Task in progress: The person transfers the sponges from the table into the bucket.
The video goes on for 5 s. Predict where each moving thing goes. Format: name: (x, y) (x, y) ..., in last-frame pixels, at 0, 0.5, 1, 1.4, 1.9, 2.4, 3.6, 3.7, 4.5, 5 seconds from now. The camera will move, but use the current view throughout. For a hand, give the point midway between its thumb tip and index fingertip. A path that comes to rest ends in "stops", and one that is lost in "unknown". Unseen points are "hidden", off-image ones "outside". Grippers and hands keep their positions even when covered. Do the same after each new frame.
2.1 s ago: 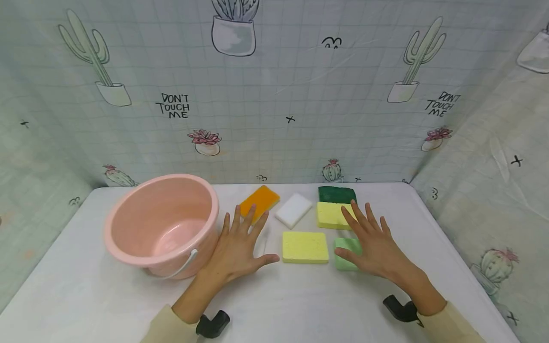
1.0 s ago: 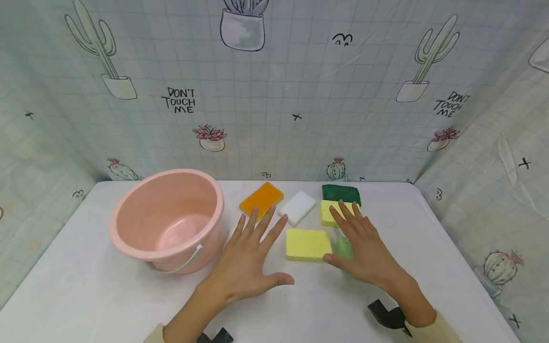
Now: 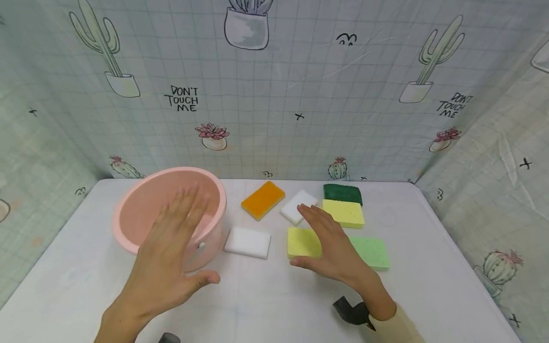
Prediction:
yellow sponge: (307, 243) (307, 243) (307, 243) (307, 243) (307, 243) (310, 241) (310, 236) (308, 235) (273, 213) (225, 212)
left hand: (209, 236) (161, 221) (138, 212) (132, 209) (131, 214) stops
right hand: (293, 235) (278, 237) (291, 244) (309, 241) (320, 244) (323, 246) (324, 241) (324, 239) (293, 217) (247, 214)

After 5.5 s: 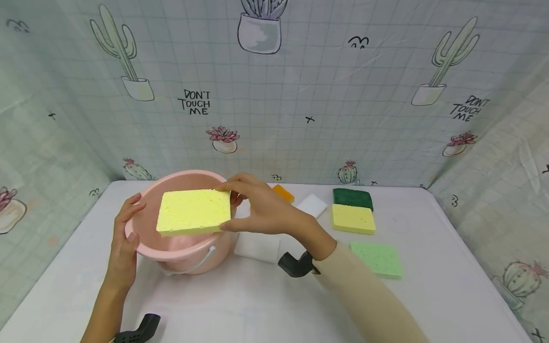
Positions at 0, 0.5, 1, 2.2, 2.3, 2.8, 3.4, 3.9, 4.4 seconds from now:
yellow sponge: (194, 212) (181, 213) (174, 220) (180, 228) (179, 228) (193, 237) stops
right hand: (218, 209) (200, 211) (194, 217) (196, 216) (196, 216) (194, 212) (209, 207) (237, 216) (264, 220)

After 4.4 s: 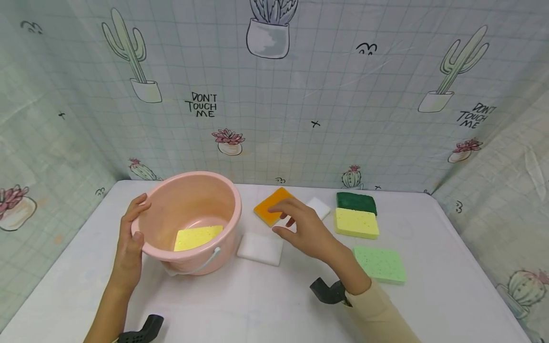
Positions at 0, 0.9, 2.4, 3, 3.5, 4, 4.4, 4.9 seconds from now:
orange sponge: (274, 205) (274, 205) (275, 208) (267, 215) (263, 216) (262, 215) (264, 212) (266, 198)
right hand: (269, 223) (275, 212) (282, 213) (276, 218) (272, 222) (271, 223) (273, 221) (280, 208)

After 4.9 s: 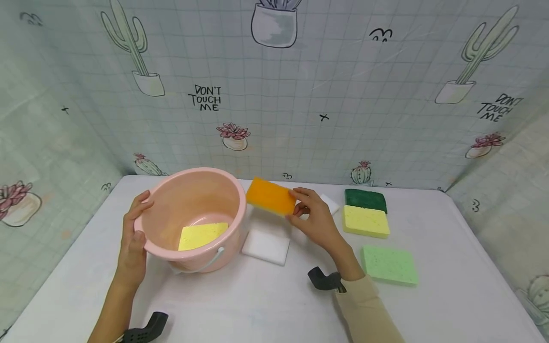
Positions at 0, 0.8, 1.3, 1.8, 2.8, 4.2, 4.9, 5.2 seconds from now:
orange sponge: (271, 197) (259, 174) (225, 180) (197, 199) (186, 218) (199, 236) stops
right hand: (287, 205) (278, 185) (246, 188) (219, 201) (203, 214) (204, 211) (213, 207) (228, 208)

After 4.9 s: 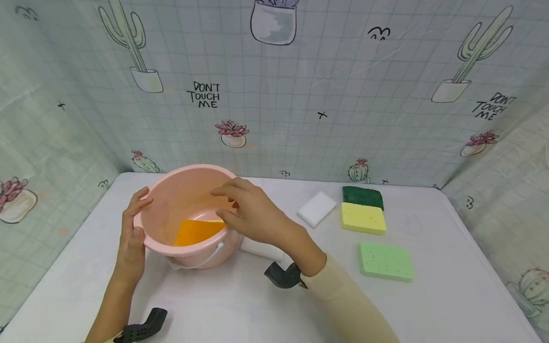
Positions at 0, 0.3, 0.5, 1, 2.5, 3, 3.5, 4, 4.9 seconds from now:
white sponge: (262, 249) (262, 249) (262, 249) (262, 249) (262, 249) (268, 241) (270, 233) (275, 220) (259, 190)
right hand: (213, 204) (227, 205) (241, 207) (266, 224) (279, 250) (280, 249) (284, 241) (290, 228) (279, 200)

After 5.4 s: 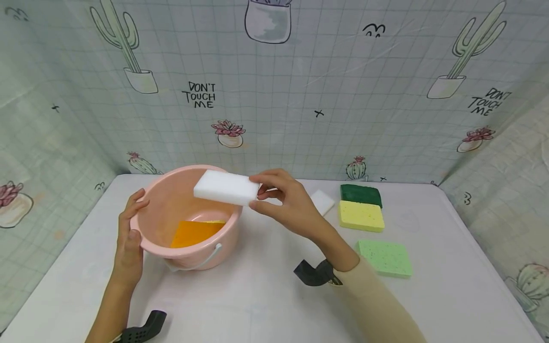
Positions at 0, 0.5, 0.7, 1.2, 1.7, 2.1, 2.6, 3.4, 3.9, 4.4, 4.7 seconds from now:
white sponge: (226, 188) (206, 186) (203, 189) (197, 186) (196, 215) stops
right hand: (248, 193) (226, 188) (221, 188) (215, 187) (219, 183) (219, 185) (238, 184) (291, 206) (325, 218) (356, 229) (372, 236)

